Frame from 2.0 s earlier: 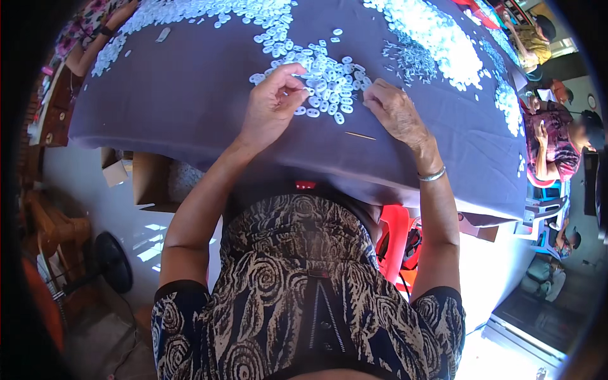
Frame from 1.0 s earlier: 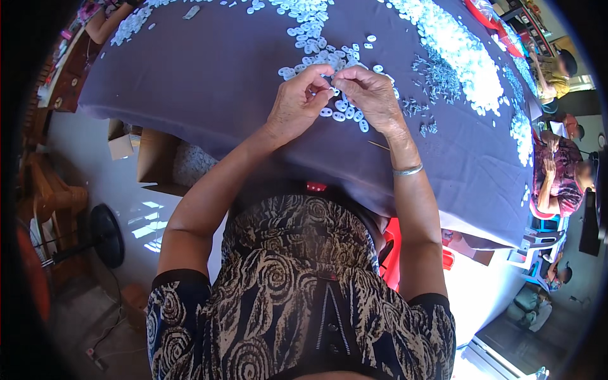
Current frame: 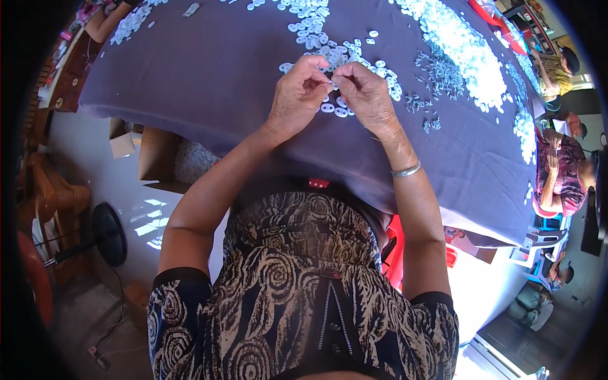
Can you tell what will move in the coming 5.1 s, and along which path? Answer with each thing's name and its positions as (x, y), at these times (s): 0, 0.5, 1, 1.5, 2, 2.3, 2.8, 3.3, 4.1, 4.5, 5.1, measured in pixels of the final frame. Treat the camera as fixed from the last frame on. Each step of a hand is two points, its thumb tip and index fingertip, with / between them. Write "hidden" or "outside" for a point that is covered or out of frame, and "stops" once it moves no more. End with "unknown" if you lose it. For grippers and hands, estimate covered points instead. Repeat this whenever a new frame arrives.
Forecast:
white oval two-hole plastic cover: hidden hidden hidden hidden (373, 113) (375, 112) (379, 109) (359, 73) (344, 75) (341, 77) (339, 82)
right hand: (336, 78)/(335, 78) (334, 78)/(336, 80) (353, 69)/(344, 74) (388, 98)/(389, 97) (378, 114)/(378, 106) (378, 115)/(375, 106) (381, 111)/(382, 105) (363, 76)/(362, 74) (351, 76)/(347, 74) (349, 78)/(345, 76) (344, 80)/(343, 80)

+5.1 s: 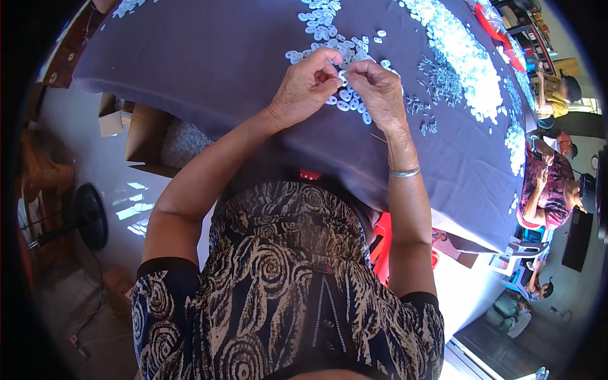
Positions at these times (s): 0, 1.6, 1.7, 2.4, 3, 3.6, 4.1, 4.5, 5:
white oval plastic base: (339, 71) (344, 75) (344, 75) hidden hidden hidden hidden hidden (281, 57)
left hand: (338, 83)/(341, 63) (342, 81)/(342, 68) (341, 82)/(343, 69) (342, 74)/(353, 87) (324, 67)/(340, 85) (321, 65)/(337, 83) (329, 63)/(336, 73) (343, 79)/(340, 70) (278, 47)/(272, 46)
right hand: (348, 75)/(347, 75) (332, 93)/(346, 78) (333, 93)/(347, 79) (318, 97)/(313, 92) (310, 96)/(307, 84) (308, 95)/(307, 84) (311, 90)/(311, 81) (322, 87)/(327, 77) (388, 91)/(389, 87)

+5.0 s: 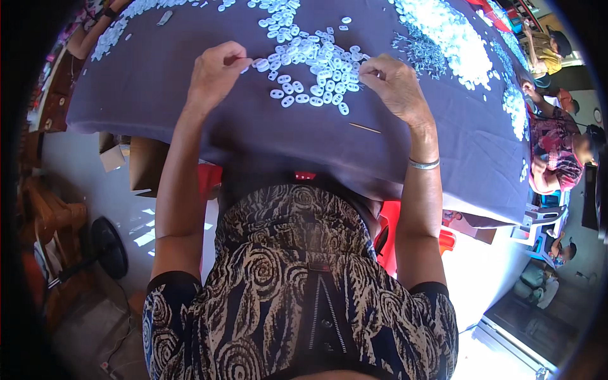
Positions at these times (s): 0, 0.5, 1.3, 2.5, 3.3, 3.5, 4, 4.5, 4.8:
white oval plastic base: (244, 68) (220, 72) stops
white oval plastic base: hidden hidden (336, 64) (316, 74) (314, 78) stops
left hand: (247, 58)/(241, 58) (223, 51)/(219, 50) (279, 64)/(278, 59) (310, 85)/(313, 57) (313, 88)/(319, 67) (307, 84)/(312, 64) (309, 85)/(313, 66) stops
right hand: (363, 76)/(364, 73) (354, 87)/(351, 83) (335, 74)/(336, 64) (323, 76)/(320, 71) (328, 83)/(322, 63) (374, 56)/(373, 46) (381, 87)/(382, 83) (370, 82)/(367, 78) (368, 85)/(361, 78)

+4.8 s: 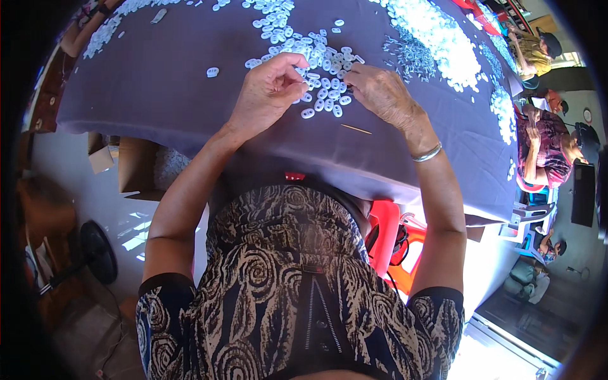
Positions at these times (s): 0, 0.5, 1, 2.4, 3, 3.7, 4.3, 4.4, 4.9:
left hand: (305, 87)/(308, 68) (306, 85)/(308, 67) (305, 86)/(308, 68) (307, 84)/(309, 66) (305, 84)/(307, 61) (303, 81)/(301, 61) (304, 79)/(300, 58) stops
right hand: (358, 87)/(352, 80) (361, 83)/(358, 77) (364, 81)/(355, 70) (320, 76)/(319, 73) (314, 72)/(309, 71) (309, 72)/(309, 72) (317, 67)/(313, 70) (320, 67)/(314, 70) (314, 77)/(310, 80)

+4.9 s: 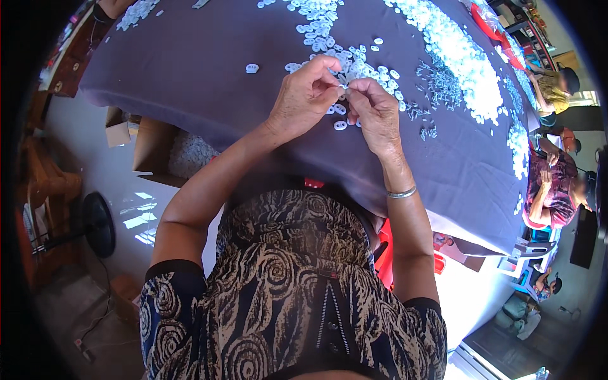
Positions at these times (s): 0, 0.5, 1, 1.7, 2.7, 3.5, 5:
white oval plastic base: (340, 84) (340, 85) (329, 76) (324, 73) (325, 72) (325, 72) (350, 92)
left hand: (339, 90)/(340, 69) (336, 91)/(341, 69) (329, 83)/(330, 63) (325, 80)/(324, 64) (327, 79)/(326, 63) (326, 80)/(325, 64) (351, 109)/(357, 85)
right hand: (351, 92)/(346, 94) (350, 92)/(345, 95) (362, 85)/(361, 82) (405, 96)/(404, 94) (385, 104)/(385, 99) (368, 106)/(370, 98) (363, 94)/(359, 89)

